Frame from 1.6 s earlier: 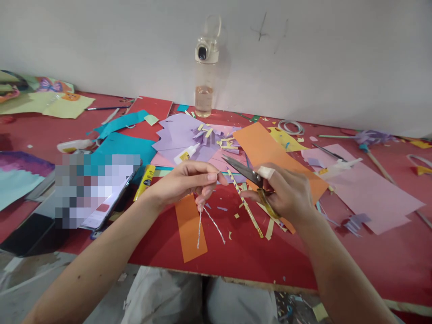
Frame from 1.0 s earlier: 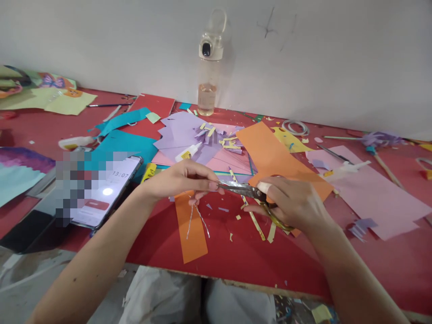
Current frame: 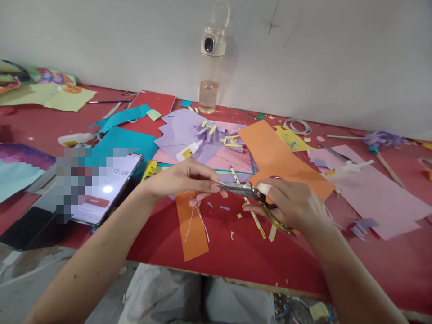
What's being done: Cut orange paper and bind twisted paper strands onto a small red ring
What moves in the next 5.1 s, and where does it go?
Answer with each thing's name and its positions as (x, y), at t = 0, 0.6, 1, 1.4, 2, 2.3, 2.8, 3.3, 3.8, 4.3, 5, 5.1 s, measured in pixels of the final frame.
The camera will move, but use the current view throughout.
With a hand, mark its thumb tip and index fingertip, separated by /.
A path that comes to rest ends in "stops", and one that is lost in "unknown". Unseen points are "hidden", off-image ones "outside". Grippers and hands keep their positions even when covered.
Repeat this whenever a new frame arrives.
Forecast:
scissors with yellow and red handles: (257, 194) (256, 196) (256, 197) (256, 198) (255, 200) (255, 200) (254, 203) (254, 205) (254, 206) (255, 202) (256, 193) (256, 193)
thin twisted strands: (196, 207) (194, 211) (194, 211) (194, 213) (193, 214) (193, 214) (193, 215) (194, 216) (193, 218) (198, 212) (206, 199) (206, 197)
left hand: (220, 190)/(224, 198) (220, 192)/(227, 200) (221, 193)/(226, 202) (221, 196)/(226, 203) (220, 197)/(225, 205) (220, 197)/(225, 206) (220, 198)/(226, 207) (220, 201)/(227, 210) (221, 202)/(229, 212) (221, 198)/(228, 205) (223, 180)/(220, 192) (222, 178)/(220, 189)
right hand: (248, 204)/(258, 193) (247, 206)/(259, 196) (249, 204)/(258, 197) (247, 207)/(256, 197) (247, 206)/(255, 198) (246, 209)/(255, 198) (245, 210)/(254, 202) (245, 214)/(253, 203) (244, 220)/(252, 203) (247, 211)/(256, 201) (246, 200)/(258, 195) (246, 198)/(258, 195)

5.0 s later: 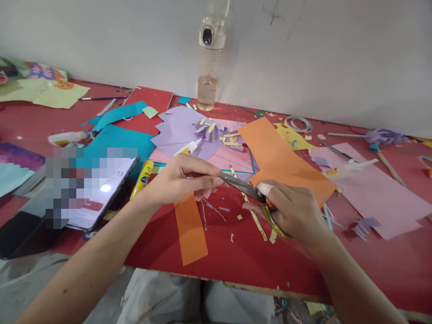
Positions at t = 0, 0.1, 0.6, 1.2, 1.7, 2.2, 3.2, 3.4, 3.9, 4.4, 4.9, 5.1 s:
thin twisted strands: (205, 202) (205, 200) (207, 193) hidden hidden hidden hidden (211, 196) (211, 205) (207, 206) (203, 206) (200, 209)
left hand: (223, 182)/(220, 195) (222, 180)/(220, 192) (219, 170)/(223, 181) (217, 169)/(221, 180) (215, 168)/(221, 178) (212, 167)/(218, 175) (215, 165)/(218, 174) (220, 165)/(221, 178) (222, 166)/(230, 173) (223, 171)/(226, 180) (223, 174)/(224, 187) (224, 178)/(226, 187)
right hand: (247, 201)/(259, 196) (247, 200)/(259, 197) (247, 196)/(260, 197) (246, 195)/(261, 200) (242, 197)/(255, 196) (241, 197)/(253, 196) (237, 199)/(253, 197) (234, 203)/(252, 193) (243, 214)/(249, 201) (237, 216)/(248, 201) (236, 218)/(247, 197) (235, 222)/(246, 199)

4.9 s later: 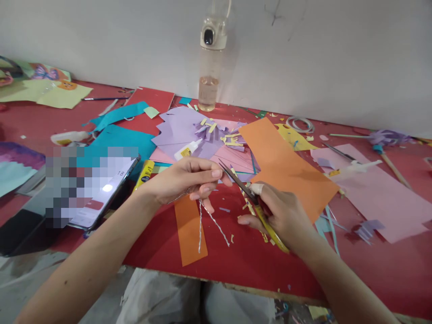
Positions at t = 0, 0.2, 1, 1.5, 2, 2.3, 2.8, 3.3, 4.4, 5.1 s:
thin twisted strands: (203, 206) (200, 209) (205, 209) (209, 207) (210, 208) (210, 208) (209, 209) (210, 209) (209, 209) (212, 212)
left hand: (224, 174)/(224, 186) (224, 178)/(226, 187) (226, 180)/(231, 191) (229, 177)/(230, 189) (229, 175)/(235, 187) (229, 174)/(236, 186) (228, 175)/(232, 188) (229, 176)/(233, 189) (231, 178)/(234, 190) (231, 179)/(233, 196)
right hand: (236, 219)/(247, 197) (235, 223)/(247, 199) (240, 230)/(245, 206) (238, 219)/(247, 207) (241, 222)/(247, 208) (243, 225)/(243, 205) (243, 231)/(243, 204) (242, 227)/(244, 204) (243, 227)/(244, 204) (249, 235)/(244, 207)

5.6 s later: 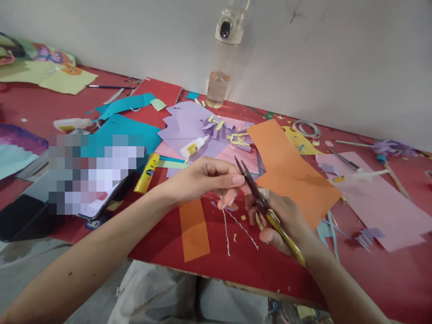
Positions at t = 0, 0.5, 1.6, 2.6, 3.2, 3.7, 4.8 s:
thin twisted strands: (225, 212) (221, 208) (223, 203) (221, 200) (225, 203) (226, 203) hidden
left hand: (247, 178)/(245, 195) (244, 178)/(240, 193) (248, 178)/(238, 193) (246, 175)/(232, 190) (250, 175)/(234, 190) (248, 174)/(233, 191) (238, 176)/(234, 186)
right hand: (262, 241)/(249, 205) (254, 225)/(252, 208) (256, 223)/(252, 210) (246, 210)/(251, 206) (250, 213)/(249, 207) (249, 213)/(248, 205) (252, 203)/(252, 208)

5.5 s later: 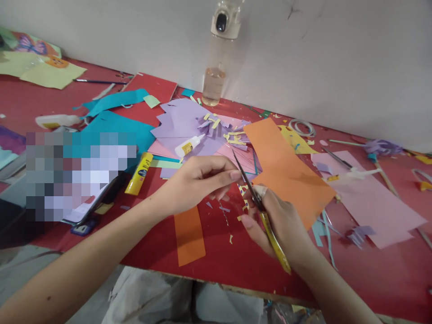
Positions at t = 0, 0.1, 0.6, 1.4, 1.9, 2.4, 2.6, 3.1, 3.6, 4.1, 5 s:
scissors with yellow and red handles: (259, 204) (262, 205) (264, 205) (260, 184) (241, 195) (246, 194) stops
thin twisted strands: (221, 207) (222, 206) (210, 204) (216, 197) (219, 195) (226, 199) (229, 197) (237, 191) (242, 184) (265, 180) (263, 180)
small orange paper strip: (189, 234) (189, 234) (189, 234) (189, 234) (189, 234) (189, 234) (189, 234) (189, 234) (206, 229) (231, 237) (228, 212)
left hand: (242, 173)/(227, 191) (243, 174)/(230, 192) (243, 179)/(238, 184) (234, 160)/(233, 167) (240, 173)/(238, 184) (246, 176)/(246, 187) (233, 160)/(233, 177) (189, 192)/(188, 178) (184, 189)/(186, 191) (218, 192)/(220, 185) (220, 175)/(225, 169)
right hand: (243, 210)/(247, 199) (245, 210)/(248, 200) (246, 209)/(247, 201) (249, 190)/(254, 177) (247, 196)/(239, 193) (232, 206)/(230, 211) (238, 202)/(234, 206) (245, 199)/(238, 199) (252, 197)/(245, 197) (276, 189)/(269, 184) (267, 190)/(269, 189)

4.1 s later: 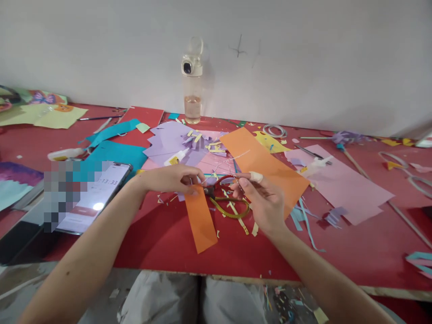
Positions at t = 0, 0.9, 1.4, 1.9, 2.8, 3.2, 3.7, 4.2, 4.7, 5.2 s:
thin twisted strands: (233, 176) (230, 176) (212, 185) (212, 189) (213, 192) (214, 194) (217, 189) (222, 188) stops
small orange paper strip: (200, 218) (203, 202) (203, 199) (200, 205) (203, 227) (207, 230) (215, 212) (204, 207) (204, 213) (201, 214)
left hand: (201, 193)/(204, 188) (201, 179)/(207, 174) (205, 173)/(205, 182) (203, 172)/(203, 185) (203, 190)/(199, 200) (207, 192)/(206, 201) (204, 187)/(210, 176) (205, 187)/(202, 191) (207, 183)/(203, 194) (207, 185)/(208, 193)
right hand: (241, 182)/(237, 179) (237, 185)/(232, 181) (221, 197)/(215, 200) (220, 199)/(216, 205) (216, 194)/(211, 193) (212, 196)/(211, 200) (217, 190)/(220, 196) (223, 186)/(222, 190) stops

